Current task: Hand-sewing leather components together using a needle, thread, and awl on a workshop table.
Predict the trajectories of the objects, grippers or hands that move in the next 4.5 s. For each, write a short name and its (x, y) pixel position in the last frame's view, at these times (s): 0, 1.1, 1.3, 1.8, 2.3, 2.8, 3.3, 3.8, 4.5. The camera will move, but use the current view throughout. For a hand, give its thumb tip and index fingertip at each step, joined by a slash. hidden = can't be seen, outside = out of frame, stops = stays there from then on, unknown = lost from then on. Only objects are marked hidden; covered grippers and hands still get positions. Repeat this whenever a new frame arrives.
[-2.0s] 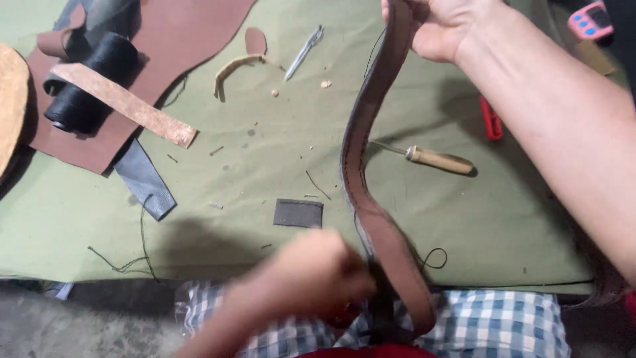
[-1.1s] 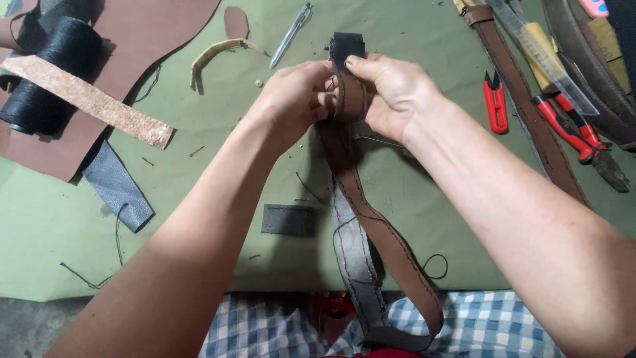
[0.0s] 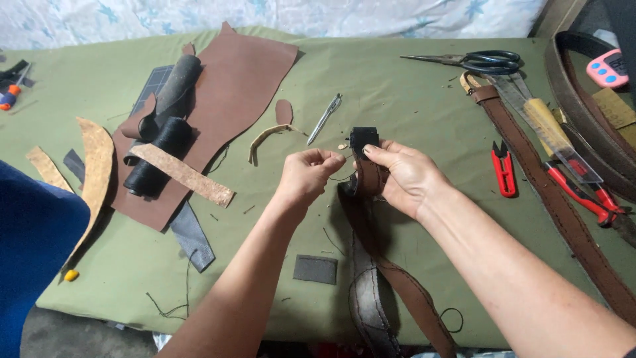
stitched brown and black leather strap: (373, 249) (367, 250) (365, 250) (366, 250) (371, 250) (368, 254) (377, 272) (379, 270) (374, 247)
black sewing thread: (345, 159) (326, 166) (320, 169) hidden hidden hidden hidden hidden hidden
left hand: (342, 160)/(339, 161) (305, 170)/(304, 173) (298, 175)/(297, 178) (263, 190)/(257, 179) (328, 148)/(331, 149) (324, 142)/(320, 138) (318, 134)/(319, 136) (305, 138)/(306, 149) (310, 137)/(311, 139)
right hand: (364, 150)/(366, 145) (355, 162)/(354, 159) (347, 160)/(346, 158) (352, 160)/(349, 150) (347, 163)/(342, 154) (357, 145)/(353, 129) (328, 164)/(310, 130) (333, 155)/(315, 136) (475, 165)/(467, 152)

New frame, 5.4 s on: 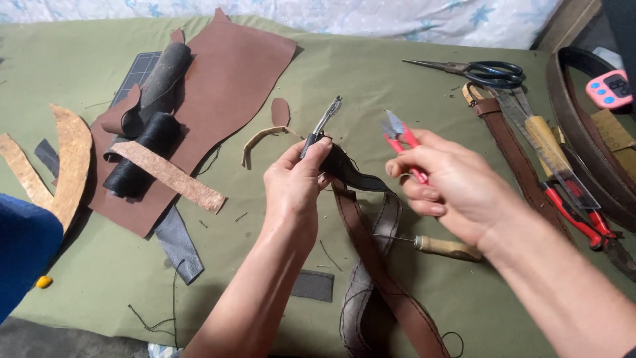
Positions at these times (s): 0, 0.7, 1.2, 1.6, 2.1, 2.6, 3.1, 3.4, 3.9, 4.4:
red thread snips: (405, 145) (353, 155) (354, 156) (353, 157) (352, 158) (459, 142) (354, 151) (359, 152) (361, 154) (372, 132)
left hand: (326, 142)/(329, 146) (330, 144)/(331, 143) (332, 146)/(330, 142) (328, 148)/(328, 144) (328, 149)/(330, 147) (318, 145)/(315, 139) (324, 147)/(324, 139) (330, 149)/(331, 143) (331, 150)/(333, 144) (323, 147)/(324, 142)
right hand: (400, 160)/(385, 131) (348, 157)/(340, 146) (348, 159)/(342, 146) (351, 164)/(346, 147) (348, 163)/(340, 149) (453, 148)/(456, 136) (349, 155)/(338, 150) (353, 155)/(345, 149) (353, 153)/(345, 151) (381, 136)/(371, 135)

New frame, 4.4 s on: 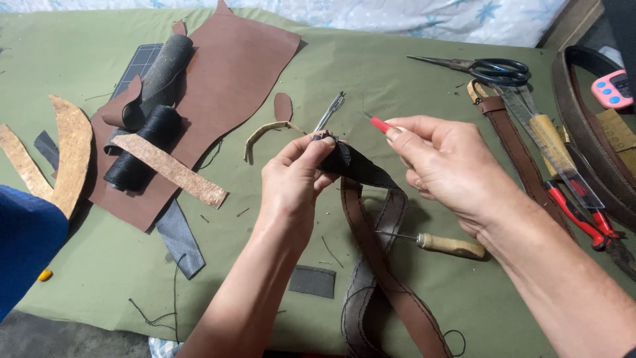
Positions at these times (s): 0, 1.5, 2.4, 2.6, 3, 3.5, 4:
stitched brown and black leather strap: (368, 245) (384, 253) (380, 251) (378, 254) (382, 251) (379, 257) (394, 245)
red thread snips: (384, 127) hidden (501, 188) stops
black sewing thread: hidden hidden (346, 129) (345, 127) (352, 121) (384, 71) (405, 37)
left hand: (330, 142)/(330, 138) (287, 111)/(290, 113) (323, 145)/(321, 148) (314, 149)/(314, 148) (310, 150)/(303, 157) (291, 155)/(278, 149) (410, 94)/(417, 55)
right hand: (390, 132)/(378, 131) (350, 160)/(344, 155) (370, 132)/(372, 140) (377, 128)/(374, 135) (387, 116)/(375, 128) (447, 15)/(444, 45) outside/(401, 10)

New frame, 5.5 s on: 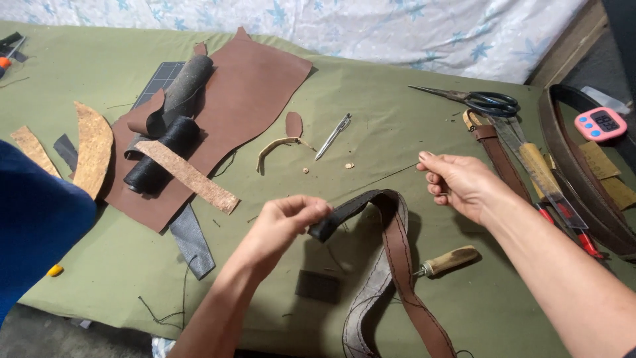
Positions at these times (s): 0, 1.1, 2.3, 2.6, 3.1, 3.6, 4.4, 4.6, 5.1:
stitched brown and black leather strap: (397, 249) (396, 265) (398, 250) stops
wooden-handled awl: (441, 264) (441, 264) (441, 264) (441, 264) (441, 264) (441, 264) (439, 264) (456, 268) (399, 199)
black sewing thread: (383, 177) (356, 202) (365, 201) (350, 200) (340, 196) (311, 193) (300, 195) (301, 192) (304, 181)
left hand: (329, 208)/(333, 213) (338, 221)/(344, 217) (369, 194)/(370, 200) (346, 187)/(350, 192) (338, 186)/(342, 193) (306, 185)/(313, 190) (296, 186)/(304, 188) (302, 177)/(308, 178) (289, 164)/(294, 163)
right hand: (421, 152)/(422, 168) (374, 175)/(373, 177) (355, 195)/(357, 194) (355, 200)/(354, 207) (533, 172)/(525, 175) (398, 161)/(391, 164) (440, 295)/(435, 251) (458, 282)/(460, 272) (402, 221)/(387, 204)

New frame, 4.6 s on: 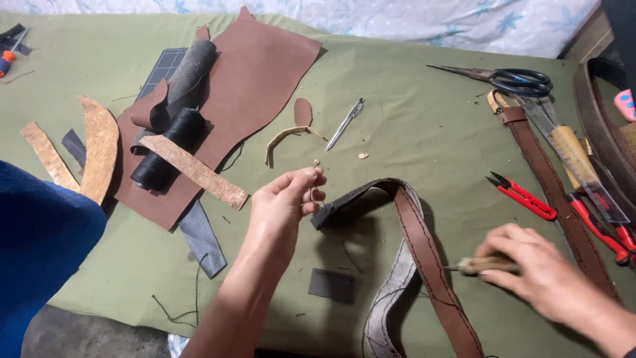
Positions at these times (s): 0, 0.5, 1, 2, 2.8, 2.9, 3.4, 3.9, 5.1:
wooden-handled awl: (482, 266) (427, 200) (369, 213) (381, 207) (387, 206) (387, 206) (389, 203) (384, 206) (385, 231)
black sewing thread: (315, 187) (318, 175) (324, 169) (329, 175) (328, 174) (329, 174) (330, 181) (333, 183) (356, 177)
left hand: (316, 171)/(323, 172) (302, 157)/(307, 156) (319, 169)/(326, 162) (329, 187)/(329, 177) (330, 184)/(331, 175) (332, 186)/(333, 176) (333, 193)/(334, 184) (336, 193)/(337, 184) (356, 187)/(356, 191)
right hand: (481, 276)/(484, 266) (425, 218)/(408, 199) (358, 204)/(349, 201) (382, 220)/(364, 196) (393, 219)/(369, 197) (391, 218)/(368, 199) (399, 218)/(371, 194) (392, 220)/(364, 200) (367, 194)/(353, 175)

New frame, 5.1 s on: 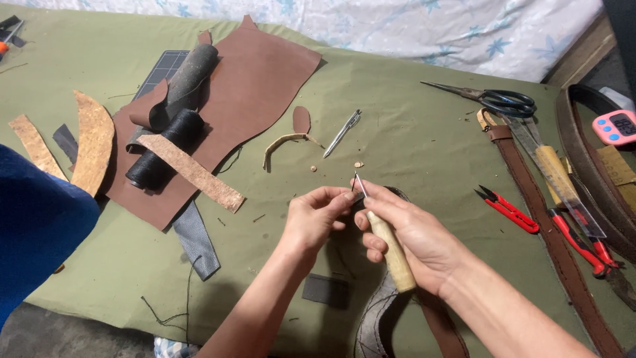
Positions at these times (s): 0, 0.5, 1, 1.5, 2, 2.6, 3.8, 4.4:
stitched brown and black leather strap: (429, 303) (429, 303) (429, 303) (429, 303) (413, 262) (430, 250) (430, 268) (416, 220)
wooden-handled awl: (383, 237) (378, 237) (388, 226) (370, 199) (352, 167) (398, 159) (396, 170) (375, 236)
black sewing thread: (353, 185) (353, 198) (352, 188) (321, 169) (313, 171) (307, 163) (305, 176) (318, 203)
left hand: (353, 194)/(353, 198) (350, 214)/(353, 212) (343, 196)/(345, 180) (325, 160)/(324, 154) (306, 147)/(308, 150) (280, 144)/(283, 146) (305, 163)/(313, 167) (287, 183)/(296, 184)
right hand: (365, 201)/(350, 182) (361, 206)/(346, 194) (369, 194)/(357, 178) (377, 200)/(363, 192) (352, 192)/(348, 170) (386, 176)/(383, 189) (385, 180)/(375, 173) (337, 211)/(333, 208)

